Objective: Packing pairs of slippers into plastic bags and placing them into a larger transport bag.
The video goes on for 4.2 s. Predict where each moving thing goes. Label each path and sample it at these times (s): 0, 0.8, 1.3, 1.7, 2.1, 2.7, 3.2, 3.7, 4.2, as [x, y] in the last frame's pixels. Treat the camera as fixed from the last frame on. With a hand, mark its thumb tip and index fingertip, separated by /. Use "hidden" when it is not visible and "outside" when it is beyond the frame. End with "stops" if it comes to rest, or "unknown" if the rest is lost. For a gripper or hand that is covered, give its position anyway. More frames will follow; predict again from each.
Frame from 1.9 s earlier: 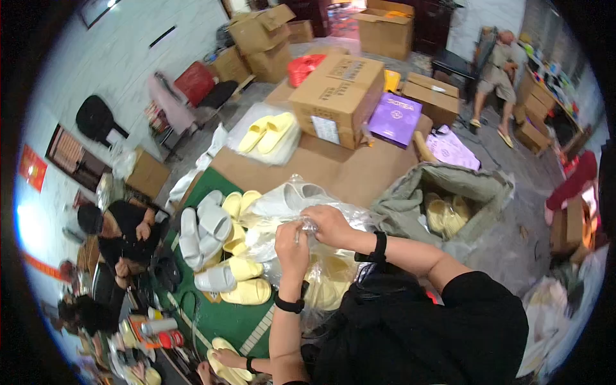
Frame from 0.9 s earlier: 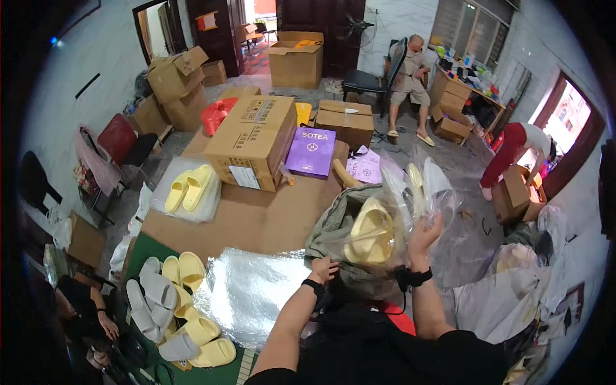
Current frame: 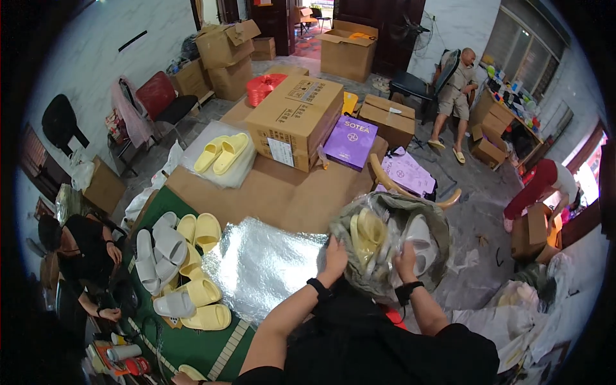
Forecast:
bunch of bagged slippers: [393, 243] [399, 236] [378, 243] stops
large gray-green woven sack: [390, 245] [393, 239] [393, 243] [386, 243] [392, 226] [390, 209] [386, 221] stops
pair of yellow slippers: [192, 377] [192, 377] [192, 377] [192, 377] [192, 377] [192, 377] [175, 321] [172, 322] [208, 302]
left hand: [343, 241]/[338, 235] [357, 262]/[361, 250] [379, 243]/[363, 223] [362, 261]/[354, 255] [362, 220]/[359, 214] [311, 275]/[302, 266] [219, 301]/[196, 300] [210, 311]/[194, 307] [246, 278]/[234, 273]
right hand: [401, 254]/[405, 244] [373, 248]/[376, 237] [383, 231]/[388, 220] [402, 224]/[408, 214] [414, 190]/[418, 182] [385, 178]/[383, 167] [310, 254]/[303, 248] [287, 296]/[280, 287] [256, 274]/[254, 266]

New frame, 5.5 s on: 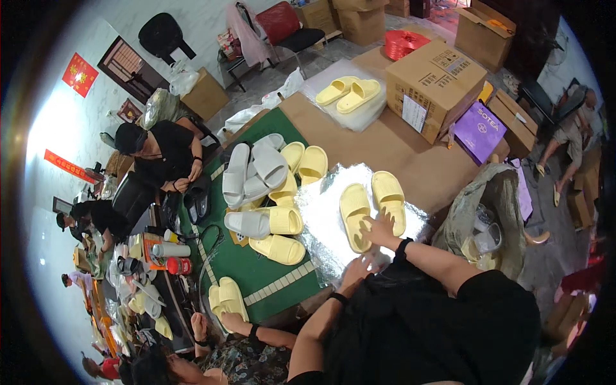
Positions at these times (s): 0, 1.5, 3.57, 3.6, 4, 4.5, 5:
pair of yellow slippers: [372, 210] [402, 262] [409, 227] [409, 226] [378, 209] [357, 212] [395, 153]
clear plastic bag: [351, 223] [351, 207] [347, 214] [347, 213] [369, 216] [357, 212] [401, 147]
left hand: [370, 270]/[373, 258] [354, 238]/[347, 221] [359, 222]/[358, 220] [364, 223]/[362, 220] [403, 246]/[406, 238] [381, 227]/[379, 224] [359, 231]/[358, 228]
right hand: [359, 234]/[363, 220] [407, 261]/[400, 261] [413, 228]/[408, 217] [411, 230]/[407, 219] [378, 220]/[381, 211] [384, 256]/[373, 241] [407, 126]/[406, 123]

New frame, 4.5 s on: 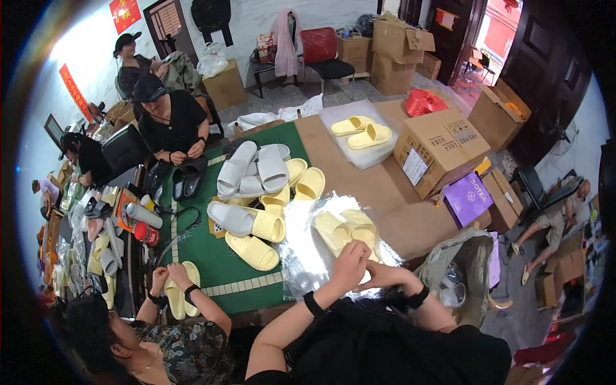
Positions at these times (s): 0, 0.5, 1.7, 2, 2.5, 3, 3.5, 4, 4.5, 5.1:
pair of yellow slippers: [346, 236] [394, 195] [393, 189] stops
clear plastic bag: [346, 236] [402, 191] [400, 200] stops
pair of yellow slippers: [259, 240] [259, 240] [264, 237] [276, 221] [338, 237] [351, 247] [353, 242] [350, 244] [356, 266] [344, 281]
clear plastic bag: hidden [342, 248] [342, 248] [342, 248] [342, 248] [342, 248] [342, 248] [342, 248] [333, 232] [337, 230]
left hand: [368, 253]/[368, 249] [347, 252]/[347, 248] [257, 232]/[255, 233] [265, 224]/[266, 218] [317, 247]/[322, 248] [328, 298]/[329, 289] [329, 292]/[328, 282] [334, 290]/[337, 277] [329, 279]/[323, 265] [311, 263]/[311, 259]
right hand: [360, 283]/[353, 267] [416, 172]/[416, 170] [348, 284]/[354, 280] [337, 281]/[341, 268] [351, 254]/[359, 237] [340, 259]/[339, 248] [341, 255]/[346, 246] [349, 250]/[347, 248] [367, 263]/[362, 260] [352, 273]/[349, 272]

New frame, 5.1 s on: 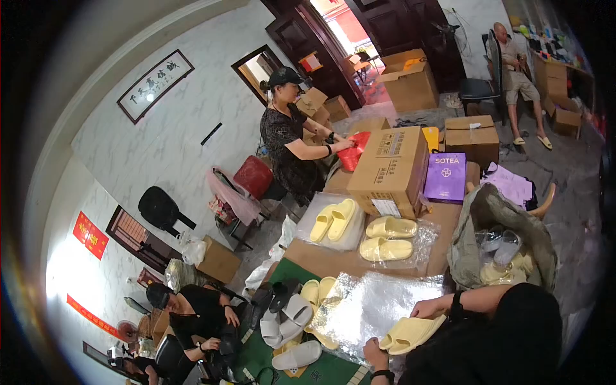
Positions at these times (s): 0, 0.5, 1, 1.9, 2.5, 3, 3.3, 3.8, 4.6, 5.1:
pair of yellow slippers: [412, 333] [413, 332] [414, 334] [410, 304] [370, 290] [379, 304] [392, 301] [401, 305] [367, 300] [383, 328]
clear plastic bag: [366, 313] [366, 314] [369, 316] [362, 331] [346, 323] [326, 331] [319, 334] [328, 334] [358, 323] [378, 325]
left hand: [380, 342]/[377, 340] [398, 344]/[384, 336] [382, 338]/[380, 338] [401, 332]/[394, 320] [396, 323]/[393, 309] [356, 336]/[353, 330] [336, 333]/[336, 331] [354, 333]/[352, 326] [409, 320]/[407, 306] [387, 319]/[387, 311]
right hand: [412, 323]/[410, 324] [414, 322]/[414, 324] [415, 323]/[414, 324] [415, 314]/[412, 311] [383, 310]/[376, 299] [397, 320]/[388, 317] [402, 307]/[395, 303] [412, 297]/[410, 298] [378, 312]/[372, 307] [407, 338]/[391, 330]

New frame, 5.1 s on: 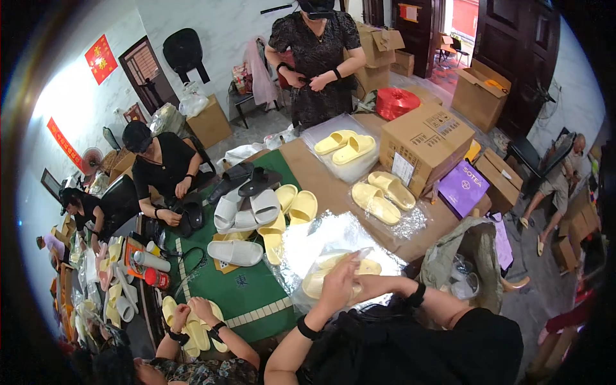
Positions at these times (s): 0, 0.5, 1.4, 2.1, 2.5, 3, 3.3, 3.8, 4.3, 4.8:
pair of yellow slippers: [339, 274] [376, 189] [375, 198] stops
clear plastic bag: [342, 269] [382, 192] [384, 201] stops
pair of gray slippers: [235, 252] [235, 252] [236, 252] [232, 238] [236, 224] [326, 252] [350, 256] stops
left hand: [353, 269]/[357, 261] [325, 265]/[326, 256] [243, 259]/[228, 255] [234, 236]/[231, 237] [229, 241]/[229, 237] [332, 259]/[332, 249] [348, 305]/[348, 297] [346, 312]/[355, 301] [345, 313]/[353, 302] [340, 306]/[334, 290]
right hand: [353, 299]/[341, 281] [386, 184]/[382, 182] [364, 311]/[350, 298] [361, 306]/[352, 294] [359, 304]/[350, 293] [358, 302]/[351, 293] [364, 293]/[366, 293] [350, 253]/[358, 238] [343, 270]/[346, 255] [356, 262]/[353, 257]

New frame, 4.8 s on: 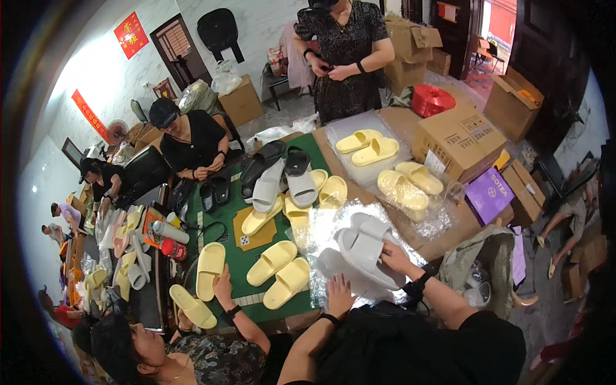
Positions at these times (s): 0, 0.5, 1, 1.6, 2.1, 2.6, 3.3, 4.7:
pair of gray slippers: [372, 250] [397, 283] [396, 294] [394, 291] [396, 289] [401, 284] [393, 260] [377, 268]
clear plastic bag: [358, 255] [351, 245] [352, 241] [351, 241] [349, 241] [349, 239] [357, 239] [377, 264]
left hand: [355, 296]/[351, 280] [358, 281]/[348, 269] [352, 281]/[352, 277] [355, 265]/[350, 264] [353, 262]/[351, 263] [353, 260]/[356, 254] [371, 265]/[375, 249] [382, 252]/[388, 248]
right hand: [379, 254]/[376, 249] [408, 281]/[401, 280] [405, 291]/[397, 291] [405, 289]/[396, 287] [407, 288]/[397, 285] [414, 284]/[404, 281] [391, 277]/[389, 270] [377, 268]/[370, 260]

